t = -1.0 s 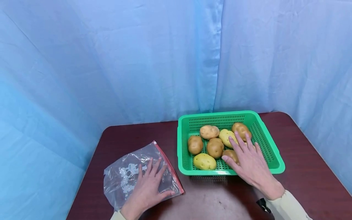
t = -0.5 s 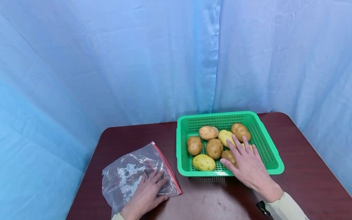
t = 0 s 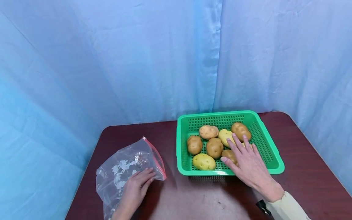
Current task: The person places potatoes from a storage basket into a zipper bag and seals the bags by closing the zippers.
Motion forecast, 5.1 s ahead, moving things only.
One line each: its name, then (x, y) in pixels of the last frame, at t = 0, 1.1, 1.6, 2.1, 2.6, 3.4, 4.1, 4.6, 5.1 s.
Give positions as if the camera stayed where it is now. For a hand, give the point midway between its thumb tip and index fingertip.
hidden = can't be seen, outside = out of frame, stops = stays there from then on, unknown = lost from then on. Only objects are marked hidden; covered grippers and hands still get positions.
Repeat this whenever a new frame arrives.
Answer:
clear zipper bag with red seal: (128, 172) (154, 153) (164, 154) (165, 154) (166, 156) (168, 156) (173, 153) (168, 156) (166, 157)
left hand: (158, 175) (170, 160) (182, 166) (186, 171) (180, 174) (185, 141) (175, 146) (176, 150) (175, 150)
right hand: (227, 148) (214, 136) (199, 131) (191, 139) (191, 141) (191, 141) (200, 147) (197, 146) (209, 134)

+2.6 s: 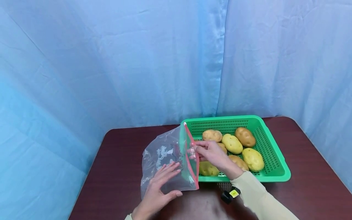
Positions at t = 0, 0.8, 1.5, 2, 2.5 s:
clear zipper bag with red seal: (169, 160) (172, 160) (176, 157) (171, 161) (169, 161)
left hand: (184, 179) (188, 146) (178, 150) (179, 154) (179, 155)
right hand: (194, 145) (195, 145) (203, 151) (201, 150) (213, 139)

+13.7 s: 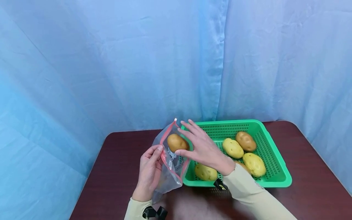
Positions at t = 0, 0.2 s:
round brown potato: (178, 144) (170, 155)
right hand: (181, 140) (188, 136)

